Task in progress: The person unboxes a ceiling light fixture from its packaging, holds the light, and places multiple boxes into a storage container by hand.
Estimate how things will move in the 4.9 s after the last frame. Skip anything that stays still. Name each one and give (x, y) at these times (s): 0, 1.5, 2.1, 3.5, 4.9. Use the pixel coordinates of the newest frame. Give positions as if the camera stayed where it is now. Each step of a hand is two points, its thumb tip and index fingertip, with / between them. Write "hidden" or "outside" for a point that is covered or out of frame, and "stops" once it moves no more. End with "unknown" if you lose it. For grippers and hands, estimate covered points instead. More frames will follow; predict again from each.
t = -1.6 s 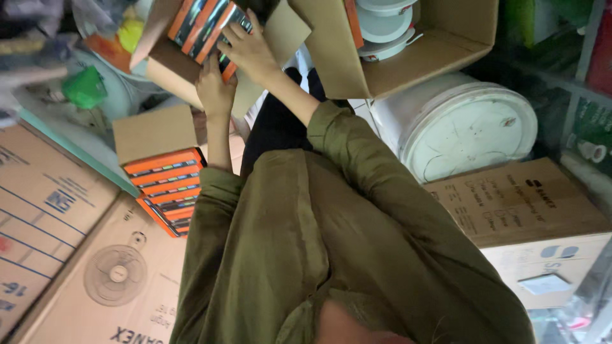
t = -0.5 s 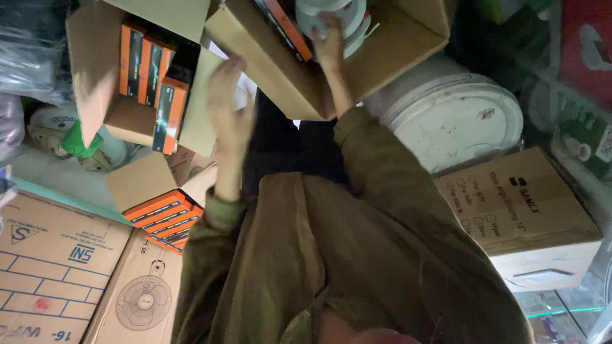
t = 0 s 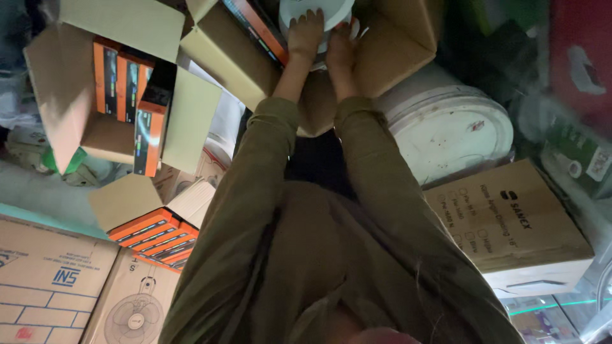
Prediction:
pair of round white downlights: (318, 13) (336, 49) (429, 90) (285, 165) (203, 100)
right hand: (333, 14)/outside (357, 63)/(361, 51) (439, 130)/(447, 127) (318, 180)/(319, 168) outside

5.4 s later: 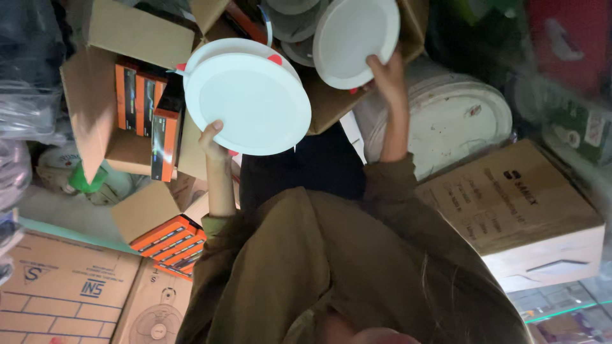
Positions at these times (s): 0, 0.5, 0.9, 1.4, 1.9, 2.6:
pair of round white downlights: (248, 99) (263, 74) (248, 85) (267, 71) (268, 92) (260, 78)
round white downlight with red clips: (356, 40) (400, 101) (314, 132) (298, 135) (357, 130) (463, 154)
left hand: (217, 125)/(218, 102) (231, 99)/(221, 67) (243, 123)/(234, 89) (248, 117)/(251, 91) (255, 117)/(244, 87) (232, 105)/(202, 78)
right hand: (368, 55)/(373, 43) (426, 130)/(432, 104) (352, 153)/(347, 128) (333, 147)/(330, 117) (402, 154)/(392, 126) (482, 194)/(484, 185)

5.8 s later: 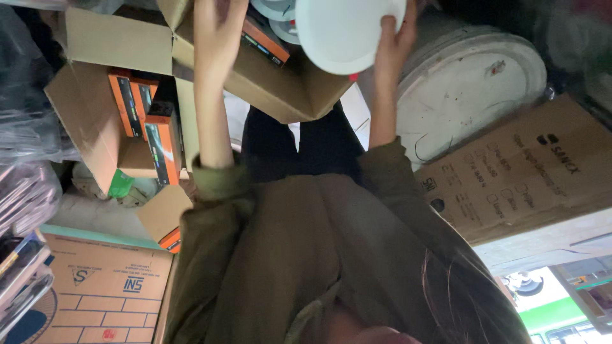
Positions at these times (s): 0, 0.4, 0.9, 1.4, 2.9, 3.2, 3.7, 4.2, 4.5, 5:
round white downlight with red clips: (349, 24) (336, 186) outside outside outside outside outside outside stops
open cardboard carton of flat packaging: hidden hidden (483, 327) (483, 327) (483, 327) (483, 327) (483, 327) (483, 327) (483, 327) (471, 264)
right hand: (386, 17)/outside (384, 152)/(382, 126) (450, 336)/(462, 312) outside (520, 317)/(548, 320) (513, 312)/(537, 314) (497, 318)/(524, 322) (484, 328)/(503, 330) (454, 287)/(458, 287) (416, 242)/(420, 237)

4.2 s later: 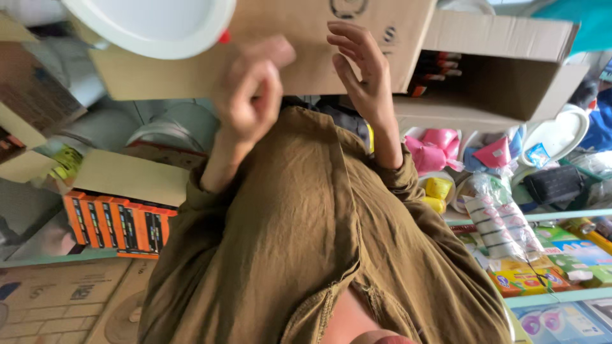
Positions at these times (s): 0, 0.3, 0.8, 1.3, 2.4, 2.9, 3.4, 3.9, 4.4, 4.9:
open cardboard carton of flat packaging: (483, 75) (483, 75) (451, 41) (457, 64) (479, 56) (483, 58) (482, 64) (477, 68) (478, 68) (495, 54)
stack of flattened downlight boxes: (435, 72) (435, 72) (435, 72) outside (447, 12) (444, 16) (435, 20) (451, 10) (459, 4) (487, 3)
left hand: (280, 68)/(280, 65) (352, 113)/(367, 106) (322, 74)/(320, 69) (336, 77)/(336, 69) (372, 74)/(370, 69) (377, 74)/(374, 68) (389, 91)/(377, 69) (390, 73)/(377, 73) (384, 60)/(376, 58) (401, 67)/(381, 44)
right hand: (338, 56)/(337, 27) (408, 79)/(401, 72) (357, 82)/(348, 71) (388, 45)/(387, 34) (395, 44)/(411, 11) (384, 49)/(405, 14) (397, 48)/(383, 33) (382, 49)/(392, 44) (407, 47)/(418, 43) (478, 57)/(471, 43)

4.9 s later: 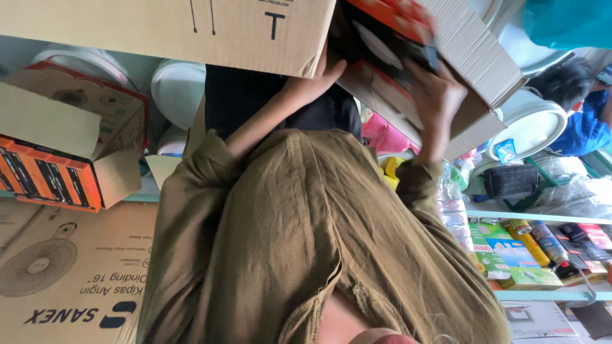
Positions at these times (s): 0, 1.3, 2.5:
open cardboard carton of flat packaging: (440, 76) (450, 63) (450, 63)
stack of flattened downlight boxes: (387, 50) (171, 51) outside
left hand: (344, 66)/(325, 33) (11, 122)/outside (30, 49)/(24, 19)
right hand: (419, 77)/(414, 61) (429, 68)/outside outside

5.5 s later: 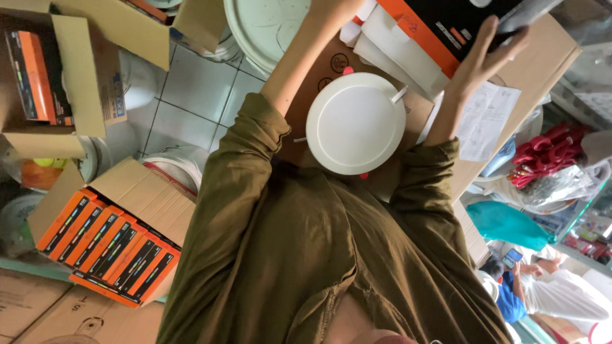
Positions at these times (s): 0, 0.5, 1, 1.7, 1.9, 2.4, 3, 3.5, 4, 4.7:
stack of flattened downlight boxes: (421, 43) (338, 116) stops
orange and black folding downlight box: (464, 21) (481, 25) (338, 79) (188, 144) (169, 151) (143, 165) (109, 172) (112, 138) (105, 123) (59, 110)
left hand: outside/(356, 10) outside (237, 101)/(215, 63) (151, 184)/(96, 150) (137, 190)/(86, 165) (57, 196)/(88, 178) (46, 182)/(47, 177) (64, 167)/(62, 150) (64, 165)/(61, 146) (36, 175)/(26, 159)
right hand: (495, 21)/(541, 20) (546, 80)/(575, 60) (403, 111)/(404, 102) (237, 157)/(259, 108) (219, 153)/(242, 120) (196, 163)/(199, 142) (172, 192)/(159, 190) (199, 128)/(183, 137) (169, 85)/(182, 97) (104, 59)/(114, 42)

